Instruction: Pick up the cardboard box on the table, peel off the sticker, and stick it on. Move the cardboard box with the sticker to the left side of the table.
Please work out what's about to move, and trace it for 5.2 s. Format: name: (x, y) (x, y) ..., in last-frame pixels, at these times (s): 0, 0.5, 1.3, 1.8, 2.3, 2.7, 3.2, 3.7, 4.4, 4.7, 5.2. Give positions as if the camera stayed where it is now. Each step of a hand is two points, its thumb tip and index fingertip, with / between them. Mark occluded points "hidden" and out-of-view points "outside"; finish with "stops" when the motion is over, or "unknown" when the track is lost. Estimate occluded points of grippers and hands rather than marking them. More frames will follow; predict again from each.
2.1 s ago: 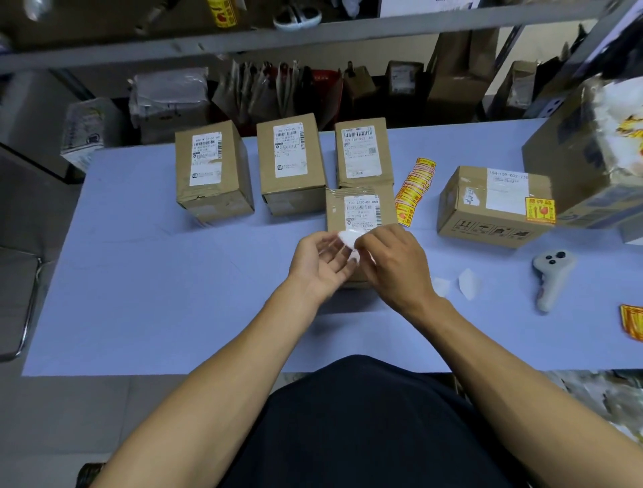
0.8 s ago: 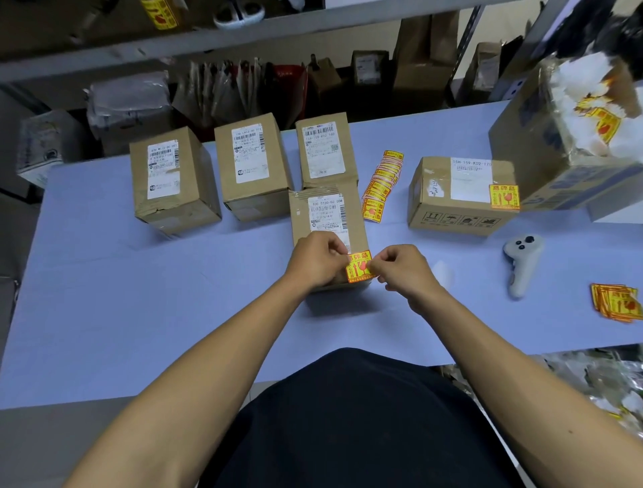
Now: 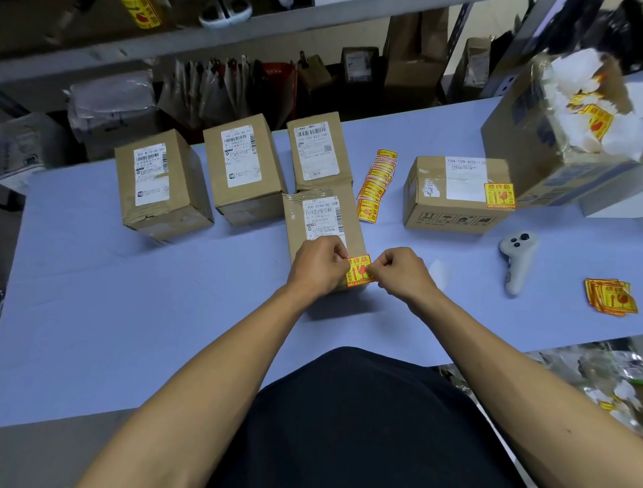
cardboard box with white shipping label: (323, 229) (323, 229) (324, 238) (259, 283) (112, 296) (66, 268) (69, 255) stops
cardboard box with torn label and crumpled edge: (162, 185) (162, 185) (162, 185) (162, 185) (162, 185) (162, 185) (162, 185) (162, 185) (162, 185) (166, 194) (148, 202)
yellow and red fragile sticker: (359, 270) (354, 269) (354, 275) (293, 315) (145, 320) (88, 287) (82, 276) stops
left hand: (341, 260)/(346, 260) (325, 265)/(311, 235) (314, 234)/(305, 232) (243, 280)/(237, 276) (83, 298)/(94, 295) (33, 265)/(44, 266) (35, 253)/(43, 255) (88, 207)/(73, 180) (139, 204)/(119, 179) (143, 191)/(141, 188) (122, 197)/(124, 191)
right hand: (369, 267)/(371, 276) (351, 244)/(357, 243) (342, 226)/(352, 223) (273, 268)/(286, 259) (115, 278)/(136, 277) (58, 250)/(93, 252) (54, 242)/(86, 244) (115, 196)/(120, 172) (149, 203)/(159, 171) (159, 179)/(185, 181) (147, 183)/(172, 180)

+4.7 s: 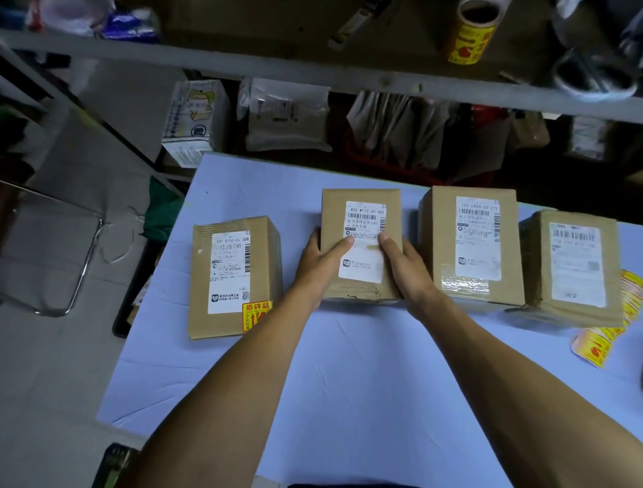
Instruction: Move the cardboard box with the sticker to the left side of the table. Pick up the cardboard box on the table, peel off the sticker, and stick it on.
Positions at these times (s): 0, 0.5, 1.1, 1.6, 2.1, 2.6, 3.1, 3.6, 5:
cardboard box with torn label and crumpled edge: (362, 244) (363, 266) (431, 401) (558, 462) (533, 423) (504, 400) (508, 405) stops
yellow and red fragile sticker: hidden hidden hidden hidden hidden hidden hidden (604, 354) (615, 434)
left hand: (349, 240)/(337, 228) (354, 262)/(346, 246) (421, 402)/(408, 372) (564, 474)/(530, 422) (529, 420)/(508, 394) (503, 399)/(476, 371) (527, 401)/(507, 348) (561, 406)/(546, 351) (614, 428)/(607, 418)
right hand: (377, 236)/(383, 234) (389, 257)/(392, 244) (478, 404)/(462, 370) (611, 467)/(577, 433) (579, 425)/(549, 400) (543, 396)/(516, 376) (577, 386)/(560, 366) (606, 381)/(612, 351) (616, 427)/(601, 437)

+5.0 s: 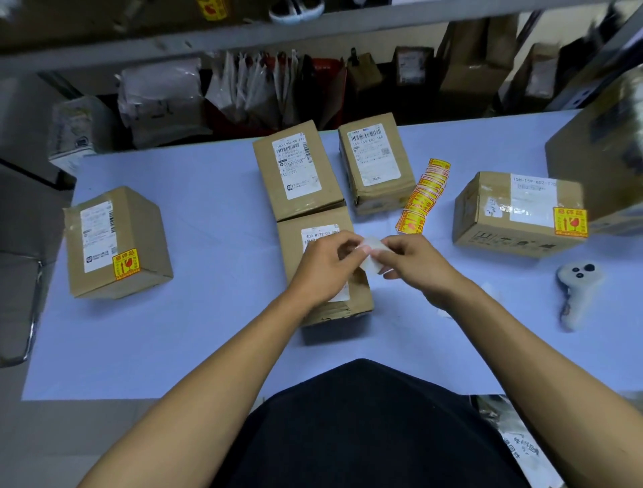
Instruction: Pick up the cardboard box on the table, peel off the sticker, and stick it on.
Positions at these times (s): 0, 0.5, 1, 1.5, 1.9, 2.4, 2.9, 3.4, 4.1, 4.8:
yellow and red fragile sticker: (373, 255) (337, 257) (334, 258) (325, 255) (319, 257) (319, 258) (337, 242) (376, 259) (348, 281) (343, 282)
left hand: (364, 248)/(365, 245) (332, 257)/(332, 250) (331, 246)/(335, 250) (341, 250)/(344, 243) (342, 256)/(339, 255) (343, 258)/(341, 255) (355, 250)/(327, 229) (369, 275)/(372, 270) (331, 278)/(336, 274) (332, 285)/(337, 279)
right hand: (375, 250)/(369, 261) (352, 260)/(351, 258) (352, 251)/(345, 255) (352, 250)/(349, 258) (348, 253)/(342, 262) (347, 252)/(343, 266) (358, 246)/(356, 258) (375, 267)/(373, 280) (420, 301)/(413, 312) (370, 289)/(368, 291)

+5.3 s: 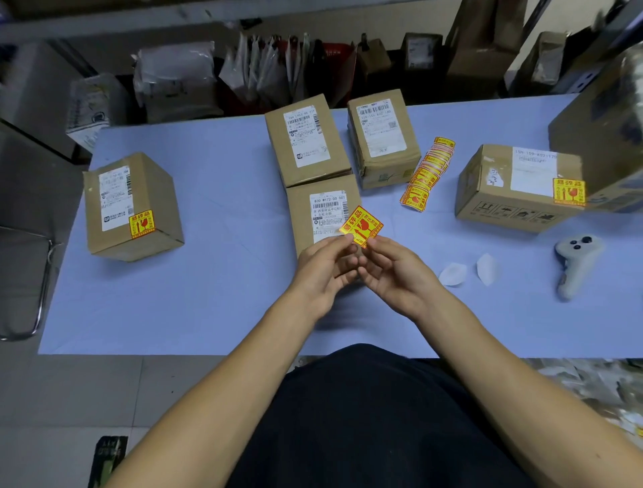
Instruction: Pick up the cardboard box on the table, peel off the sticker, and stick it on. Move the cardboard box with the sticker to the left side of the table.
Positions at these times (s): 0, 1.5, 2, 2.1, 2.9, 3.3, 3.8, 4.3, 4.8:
cardboard box with torn label and crumpled edge: (328, 226) (328, 226) (328, 226) (328, 226) (325, 230) (279, 259) (198, 198) (195, 175) (200, 178)
yellow and red fragile sticker: (361, 226) (364, 259) (360, 259) (361, 258) (360, 269) (318, 294) (237, 225) (222, 199) (225, 197)
left hand: (353, 238)/(355, 242) (350, 256)/(347, 264) (336, 256)/(317, 229) (334, 256)/(312, 227) (317, 231)/(309, 225) (273, 257)/(266, 249) (194, 195)/(195, 196) (184, 170)/(189, 176) (189, 165)/(167, 150)
right hand: (365, 240)/(364, 239) (372, 251)/(374, 258) (363, 233)/(359, 244) (357, 236)/(359, 240) (348, 223)/(354, 220) (305, 247)/(315, 238) (217, 182)/(229, 187) (205, 161)/(218, 169) (219, 154)/(236, 136)

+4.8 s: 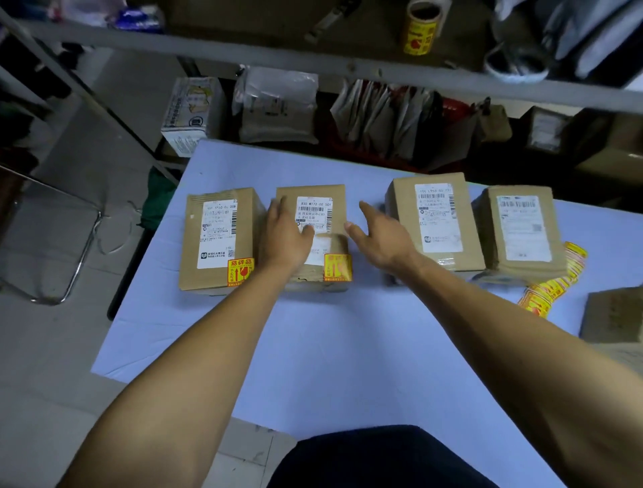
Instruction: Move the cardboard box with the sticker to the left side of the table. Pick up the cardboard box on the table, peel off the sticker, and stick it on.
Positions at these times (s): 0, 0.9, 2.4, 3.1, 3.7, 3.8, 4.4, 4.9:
taped cardboard box with white label: (435, 223) (432, 223) (448, 324) (452, 329) stops
yellow and red fragile sticker: hidden hidden hidden (547, 312) (541, 307) (542, 306) (552, 321) (517, 332)
left hand: (308, 223)/(287, 199) (434, 251)/(420, 212) (436, 319)/(422, 306) (495, 335)/(482, 286) (492, 330)/(479, 283) (493, 330)/(478, 283) (502, 321)/(493, 301) (488, 326)/(489, 330)
right hand: (347, 223)/(363, 202) (447, 255)/(455, 224) (477, 322)/(470, 316) (533, 338)/(537, 321) (532, 318)/(540, 304) (535, 317)/(538, 306) (553, 314)/(549, 336) (565, 371)/(540, 329)

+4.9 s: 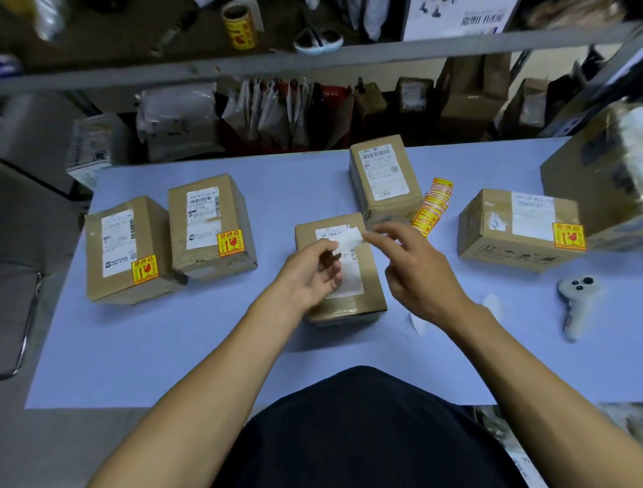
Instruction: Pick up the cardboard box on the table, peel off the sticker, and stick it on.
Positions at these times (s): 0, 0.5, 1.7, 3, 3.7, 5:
yellow and red fragile sticker: (347, 240) (353, 263) (349, 266) (360, 280) (357, 291) (376, 294)
left hand: (339, 247)/(337, 249) (345, 248)/(353, 255) (357, 261)/(363, 262) (338, 275)/(344, 273) (341, 287)/(343, 285) (364, 291)/(361, 292)
right hand: (396, 263)/(367, 235) (363, 258)/(363, 264) (370, 257)/(368, 265) (440, 295)/(434, 306) (386, 311)/(376, 291) (392, 287)/(385, 287)

